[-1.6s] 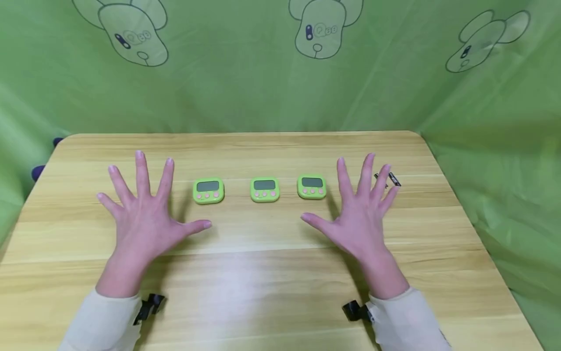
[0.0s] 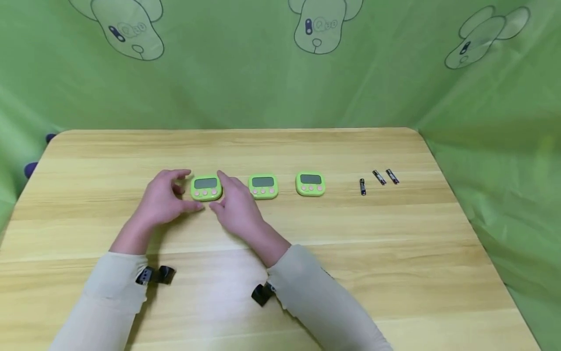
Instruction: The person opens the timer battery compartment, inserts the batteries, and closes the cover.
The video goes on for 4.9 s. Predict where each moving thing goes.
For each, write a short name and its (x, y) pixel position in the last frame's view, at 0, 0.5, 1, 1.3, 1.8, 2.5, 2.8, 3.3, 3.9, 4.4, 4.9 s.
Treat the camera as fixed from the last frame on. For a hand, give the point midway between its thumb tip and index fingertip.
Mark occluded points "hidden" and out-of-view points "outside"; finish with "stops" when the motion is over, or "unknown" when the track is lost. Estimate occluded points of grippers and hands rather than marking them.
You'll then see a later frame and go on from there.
green digital timer: (206, 187) (201, 191) (203, 196) (217, 202) (238, 209) (252, 218) (255, 220) (256, 226) (255, 222) stops
green battery cover: hidden hidden hidden hidden hidden (264, 217) (267, 221) (267, 226) (270, 220) (300, 220) (322, 219)
left hand: (211, 188) (211, 193) (216, 195) (230, 200) (249, 204) (266, 217) (269, 220) (269, 227) stops
right hand: (231, 187) (225, 193) (231, 198) (244, 207) (260, 207) (276, 213) (278, 218) (278, 223) (282, 216) (312, 215) (334, 215)

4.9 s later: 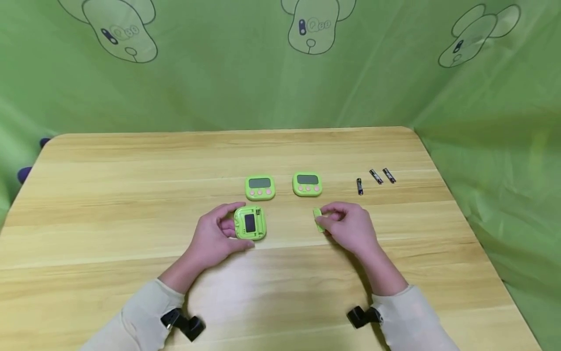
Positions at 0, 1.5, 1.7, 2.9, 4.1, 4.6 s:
black AAA battery: (359, 186) (360, 184) (359, 184) (321, 206) (260, 224) (260, 226)
right hand: (331, 216) (371, 183) (372, 184) (333, 208) (276, 226) (272, 228)

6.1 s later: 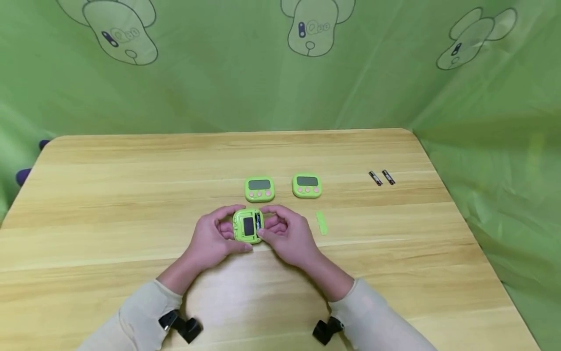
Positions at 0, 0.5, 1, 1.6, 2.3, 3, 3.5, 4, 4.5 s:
green battery cover: (322, 223) (322, 223) (321, 221) (321, 218) (316, 222) (284, 224) (267, 225) (265, 224) (261, 224)
right hand: (272, 221) (280, 220) (321, 215) (333, 216) (329, 221) (300, 221) (284, 222) (280, 221) (277, 221)

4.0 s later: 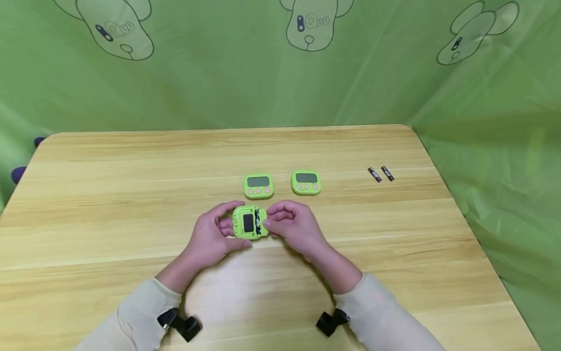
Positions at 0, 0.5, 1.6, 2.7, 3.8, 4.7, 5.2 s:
green digital timer: (248, 222) (248, 222) (247, 224) (251, 218) (217, 204) (204, 190) (203, 186)
left hand: (262, 224) (262, 224) (262, 227) (264, 220) (228, 205) (215, 191) (213, 187)
right hand: (279, 219) (276, 218) (274, 221) (268, 219) (243, 205) (230, 192) (231, 191)

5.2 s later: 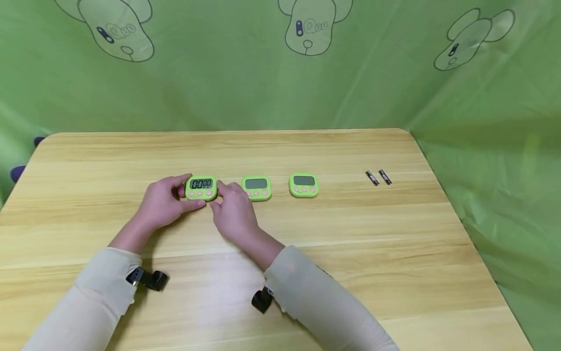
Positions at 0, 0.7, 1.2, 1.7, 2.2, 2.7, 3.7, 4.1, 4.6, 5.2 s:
green digital timer: (257, 188) (257, 188) (257, 188) (256, 188) (255, 188) (254, 193) (253, 215) (252, 219) (254, 223) (252, 219)
left hand: (212, 188) (218, 202) (252, 210) (262, 197) (259, 194) (259, 194) (265, 213) (270, 219) (272, 223) (269, 220)
right hand: (229, 192) (251, 217) (280, 209) (281, 192) (279, 192) (277, 197) (280, 211) (276, 214) (277, 220) (279, 215)

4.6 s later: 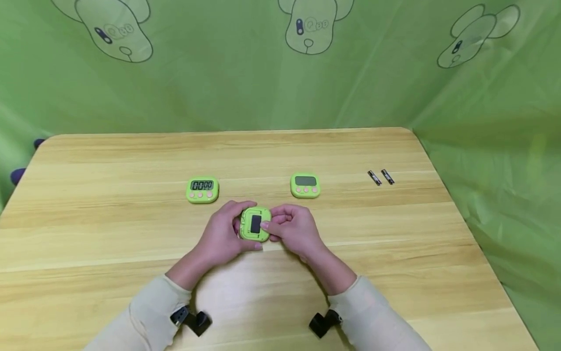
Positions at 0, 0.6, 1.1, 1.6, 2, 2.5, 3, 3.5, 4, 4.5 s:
green battery cover: (266, 224) (268, 219) (287, 231) (298, 233) stops
black AAA battery: (374, 177) (374, 177) (374, 177) (374, 177) (374, 177) (374, 177) (374, 176) (370, 178) (368, 181) (342, 199)
right hand: (278, 221) (280, 216) (299, 226) (313, 227) (347, 210) (384, 183) (388, 176) (385, 177) (381, 182) (353, 202)

